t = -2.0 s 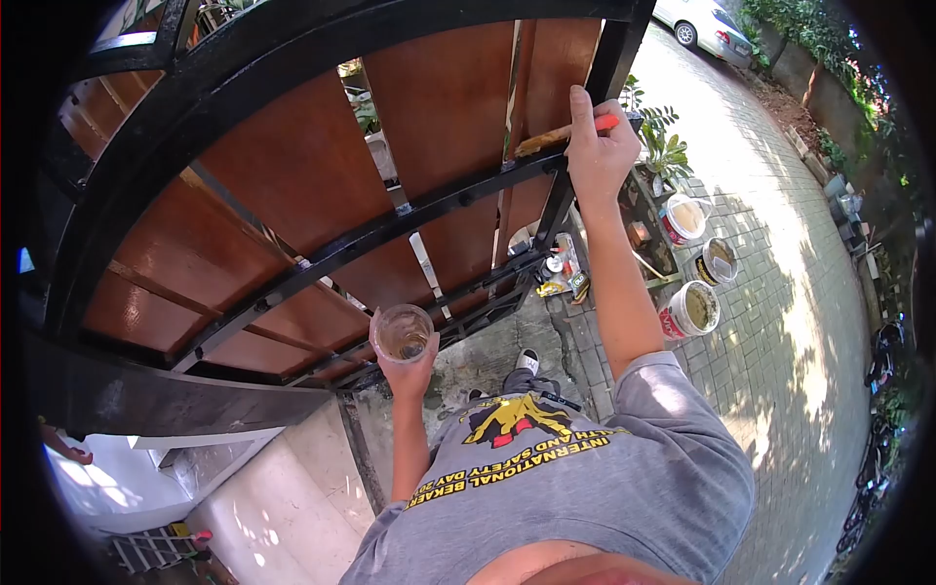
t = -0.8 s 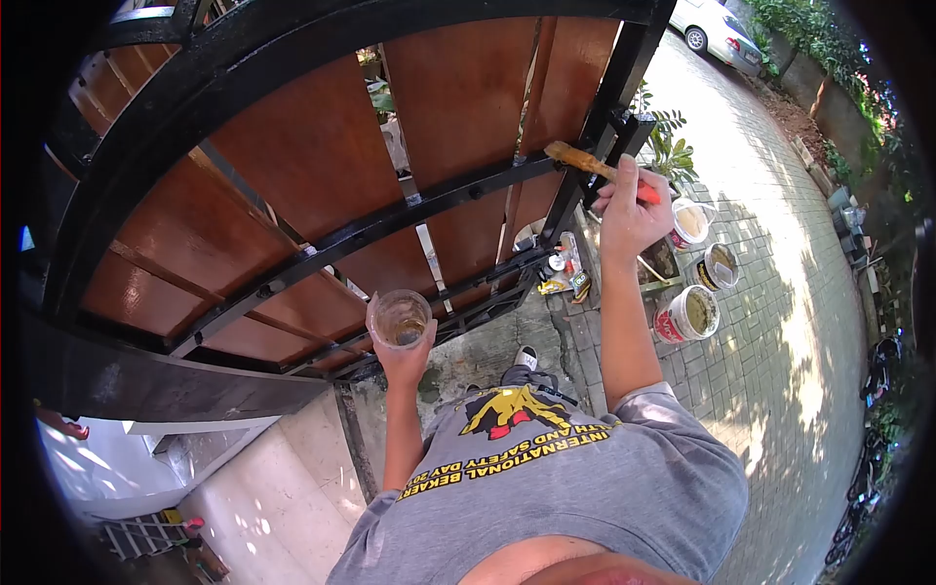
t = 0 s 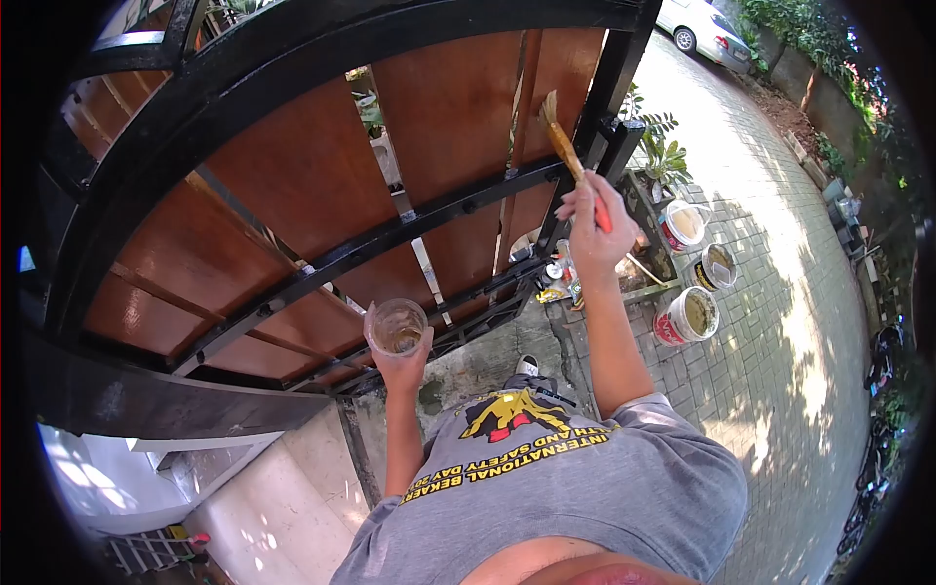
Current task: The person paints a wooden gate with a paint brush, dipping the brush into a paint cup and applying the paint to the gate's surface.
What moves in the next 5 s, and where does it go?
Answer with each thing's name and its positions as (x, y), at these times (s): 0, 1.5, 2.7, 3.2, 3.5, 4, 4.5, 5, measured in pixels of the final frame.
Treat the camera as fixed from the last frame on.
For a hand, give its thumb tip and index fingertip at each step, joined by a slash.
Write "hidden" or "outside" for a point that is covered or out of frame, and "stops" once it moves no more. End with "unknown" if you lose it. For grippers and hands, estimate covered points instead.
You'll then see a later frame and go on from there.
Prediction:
paint brush with orange-tipped handle: (575, 162) (539, 89) (536, 144) (526, 139) (521, 143) (557, 162) (560, 163) (582, 153)
clear plastic paint cup: (398, 329) (398, 317) (398, 342) (405, 340) (413, 337) (435, 313) (478, 308) (481, 328)
left hand: (432, 332)/(374, 306) (430, 324)/(377, 294) (430, 346)/(374, 320) (437, 344)/(380, 318) (443, 343)/(386, 316) (465, 317)/(409, 293) (508, 305)/(451, 291) (508, 322)/(451, 316)
right hand: (584, 184)/(585, 174) (530, 122)/(541, 117) (535, 150)/(551, 136) (512, 137)/(530, 138) (508, 152)/(530, 147) (565, 151)/(555, 155) (568, 159)/(553, 160) (600, 154)/(583, 147)

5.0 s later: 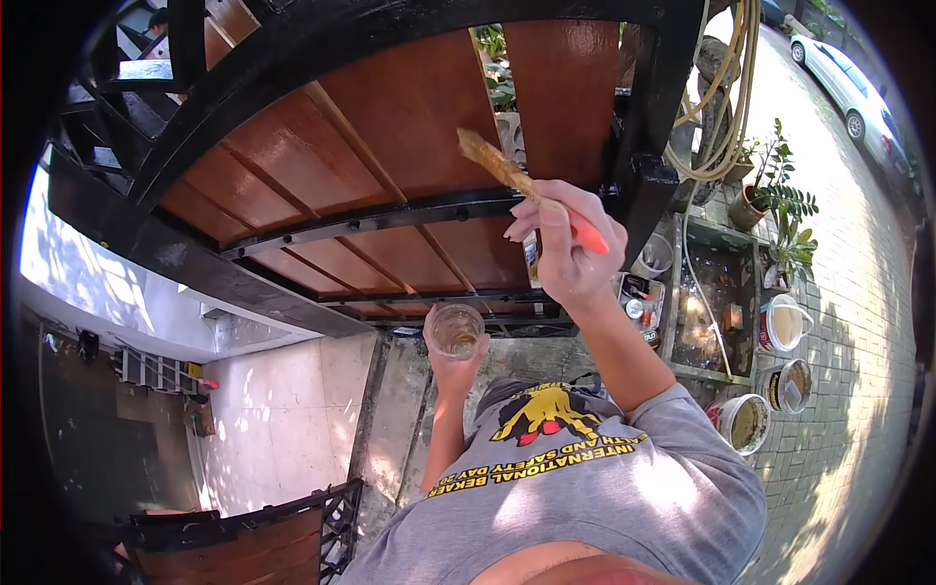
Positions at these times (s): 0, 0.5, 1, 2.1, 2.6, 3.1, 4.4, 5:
paint brush with orange-tipped handle: (531, 190) (560, 98) (554, 153) (352, 157) (379, 179) (402, 175) (388, 178) (343, 328)
clear plastic paint cup: (458, 331) (456, 341) (467, 341) (373, 383) (419, 366) (428, 349) (421, 361) (340, 437)
left hand: (487, 338)/(436, 307) (487, 348)/(437, 318) (499, 354)/(449, 317) (402, 386)/(352, 366) (449, 368)/(395, 348) (460, 352)/(405, 331) (451, 368)/(400, 344) (364, 442)/(323, 421)
right hand: (555, 198)/(543, 182) (577, 99)/(551, 82) (569, 165)/(553, 144) (361, 177)/(358, 147) (376, 187)/(372, 170) (399, 166)/(390, 161) (380, 191)/(379, 180) (357, 326)/(350, 321)

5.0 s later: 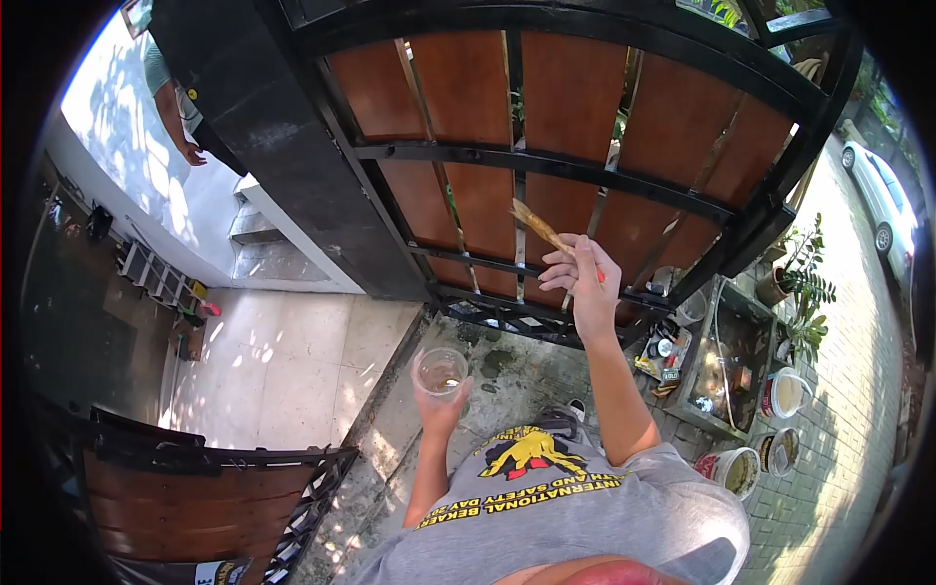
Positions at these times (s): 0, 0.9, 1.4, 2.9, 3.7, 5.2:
paint brush with orange-tipped handle: (557, 240) (517, 150) (514, 139) (537, 67) (522, 127) (526, 148)
clear plastic paint cup: (442, 373) (398, 328) (433, 274) (443, 249) (436, 252) (440, 263)
left hand: (471, 383)/(424, 352) (423, 339)/(383, 307) (455, 290)/(421, 248) (464, 269)/(438, 226) (458, 270)/(431, 229) (459, 281)/(435, 240)
right hand: (586, 238)/(560, 238) (514, 152)/(510, 149) (503, 153)/(519, 130) (542, 64)/(529, 60) (515, 115)/(513, 130) (526, 158)/(529, 139)

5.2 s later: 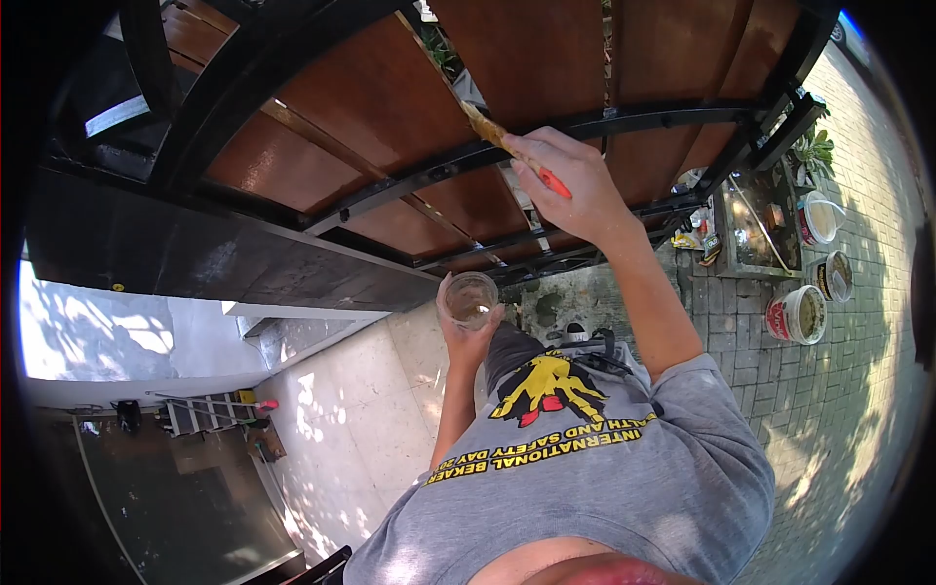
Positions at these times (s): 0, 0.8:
right hand: (522, 164)/(512, 136) (504, 142)/(499, 122)

